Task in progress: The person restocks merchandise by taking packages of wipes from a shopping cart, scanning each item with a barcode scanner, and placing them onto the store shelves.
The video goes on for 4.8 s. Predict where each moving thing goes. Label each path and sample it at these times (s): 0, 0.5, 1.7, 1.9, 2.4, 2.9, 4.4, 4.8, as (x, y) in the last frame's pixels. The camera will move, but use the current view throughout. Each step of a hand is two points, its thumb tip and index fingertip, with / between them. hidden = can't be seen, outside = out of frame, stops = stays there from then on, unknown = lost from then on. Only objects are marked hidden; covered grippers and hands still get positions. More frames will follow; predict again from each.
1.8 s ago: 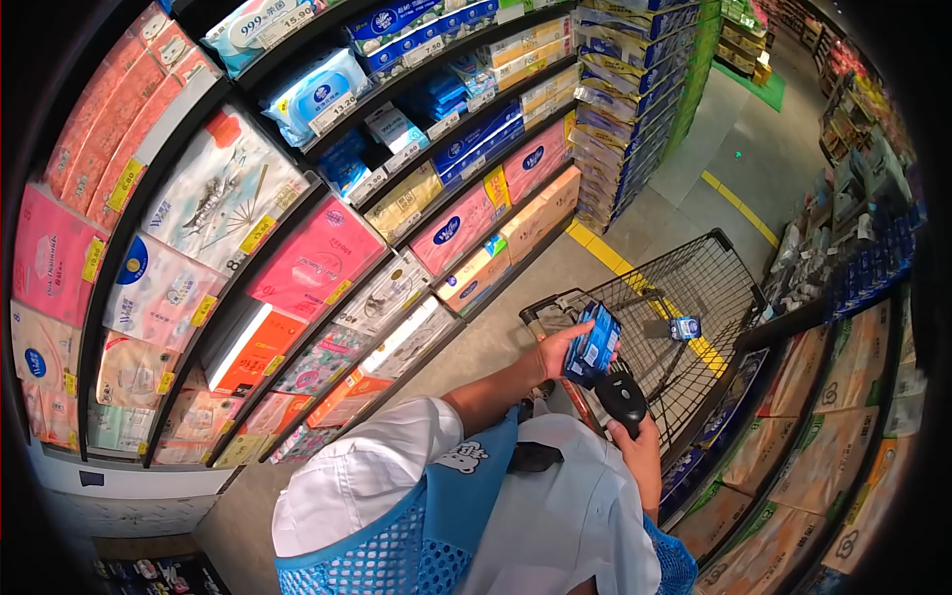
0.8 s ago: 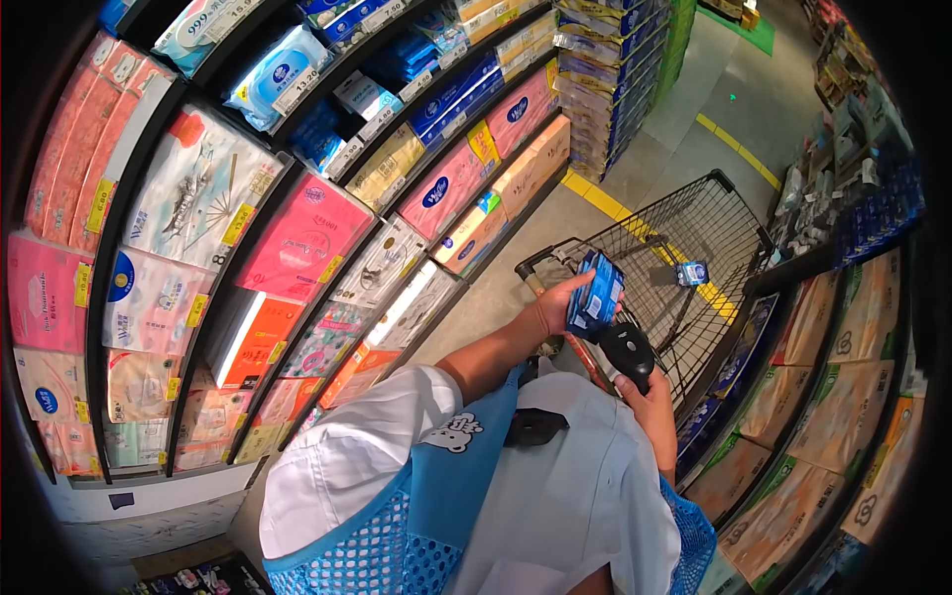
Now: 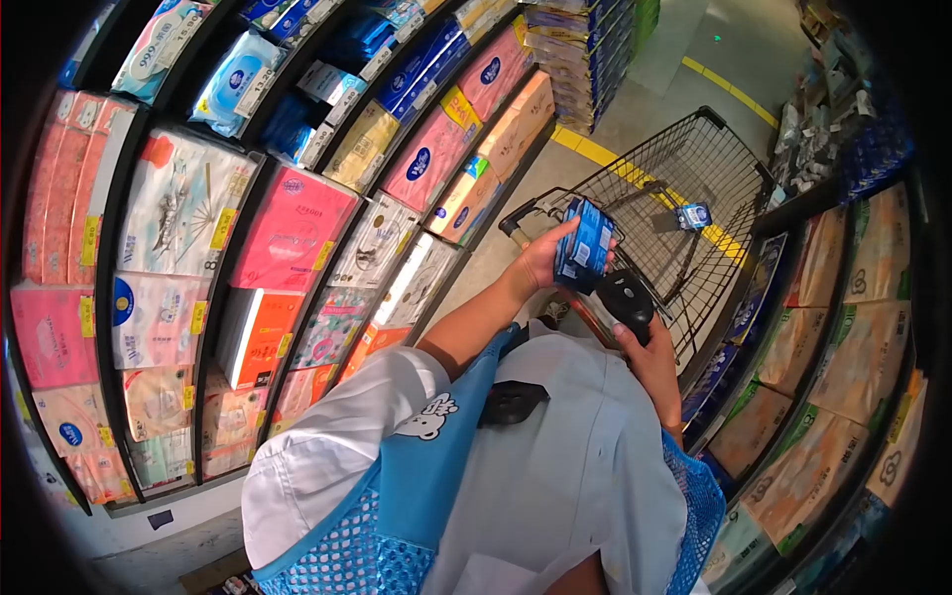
blue wipes packs (held as one stack): (583, 245) (578, 240) (570, 249) (572, 250) (571, 247) (569, 240) (642, 298) (613, 251)
black barcode scanner: (626, 302) (624, 323) (633, 335) (634, 336) (642, 331) (641, 322) (689, 304) (687, 308)
left hand: (575, 213)/(609, 231) (567, 210)/(599, 224) (549, 213)/(592, 226) (550, 214)/(594, 227) (553, 211)/(599, 225) (539, 201)/(595, 227) (646, 285)/(651, 284) (616, 237)/(619, 231)
right hand: (617, 329)/(621, 305) (614, 347)/(614, 339) (621, 360)/(619, 348) (621, 363)/(621, 349) (631, 355)/(628, 343) (630, 344)/(629, 334) (655, 318)/(677, 308) (662, 316)/(670, 312)

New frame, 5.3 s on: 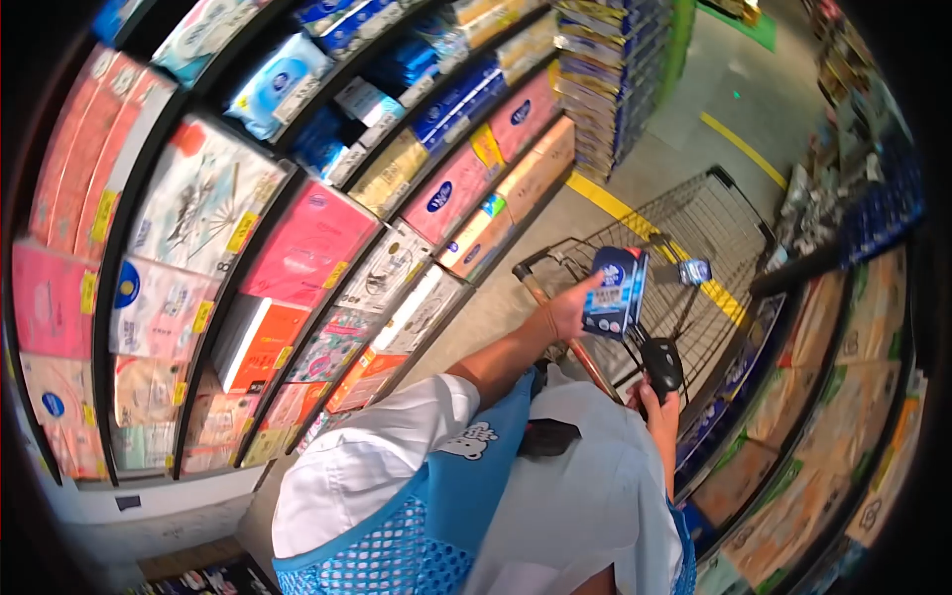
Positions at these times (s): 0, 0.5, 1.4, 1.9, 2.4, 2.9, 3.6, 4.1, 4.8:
blue wipes packs (held as one stack): (614, 292) (605, 296) (585, 288) (574, 282) (574, 282) (576, 282) (576, 285) (577, 284) (584, 286)
black barcode scanner: (662, 367) (657, 363) (638, 362) (618, 362) stops
left hand: (601, 270)/(627, 288) (598, 268)/(623, 285) (597, 269)/(630, 281) (526, 293)/(618, 272) (530, 287)/(620, 273) (580, 262)/(620, 274) (578, 266)/(620, 276) (558, 273)/(623, 276) (591, 271)/(624, 278)
right hand: (642, 384)/(642, 376) (641, 382)/(643, 371) (629, 392)/(628, 380) (614, 394)/(615, 380) (616, 394)/(613, 376) (643, 380)/(611, 379) (647, 377)/(616, 377) (641, 384)/(615, 362) (642, 384)/(611, 379)

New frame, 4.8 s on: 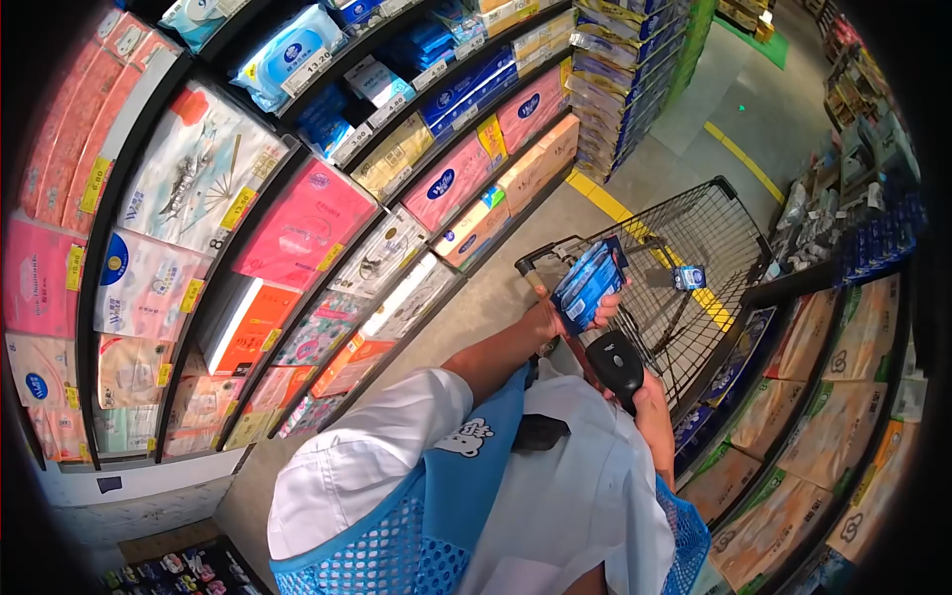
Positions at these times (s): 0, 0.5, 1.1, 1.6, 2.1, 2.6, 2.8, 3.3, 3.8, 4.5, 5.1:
blue wipes packs (held as one stack): (589, 286) (589, 285) (590, 285) (552, 246) (380, 107) (379, 97) (380, 97) (385, 92) stops
black barcode scanner: (616, 366) (618, 366) (620, 368) (659, 370) (668, 368) stops
left hand: (597, 271)/(629, 281) (604, 274)/(631, 281) (606, 278)/(629, 282) (547, 227)/(586, 233) (376, 90)/(366, 107) (362, 66)/(370, 70) (359, 68)/(364, 71) (363, 68)/(369, 71) (372, 69)/(374, 71) (365, 65)/(355, 65) (371, 63)/(364, 61)
right hand: (647, 388)/(613, 380) (647, 391)/(613, 371) (650, 391)/(613, 377) (693, 382)/(645, 370) (698, 383)/(656, 370) stops

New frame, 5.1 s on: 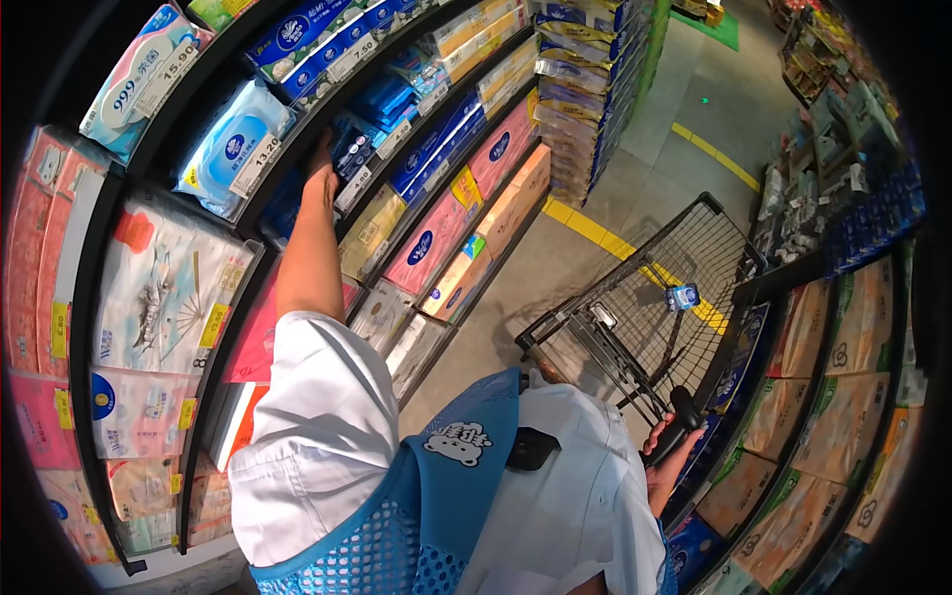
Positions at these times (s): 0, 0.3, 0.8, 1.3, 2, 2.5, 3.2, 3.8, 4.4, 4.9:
blue wipes packs (held as one stack): (350, 153) (340, 162) (337, 173) stops
black barcode scanner: (683, 415) (681, 415) (681, 414) (681, 414) (678, 413) (682, 415) (690, 441) stops
left hand: (327, 127)/(320, 124) (307, 143)/(314, 140) (305, 142)/(303, 141) (325, 160)/(309, 161) (644, 537)/(664, 509) (706, 594)/(732, 558) (765, 580)/(786, 552) outside/(784, 581) (755, 532)/(735, 536) (669, 329)/(669, 327)
right hand: (706, 427)/(670, 416) (705, 427)/(670, 415) (704, 425)/(668, 415) (704, 427)/(669, 415) (701, 427)/(665, 416) (704, 428)/(669, 418) (709, 456)/(674, 439) (705, 453)/(670, 435) (703, 451)/(671, 434) (670, 453)/(674, 447)

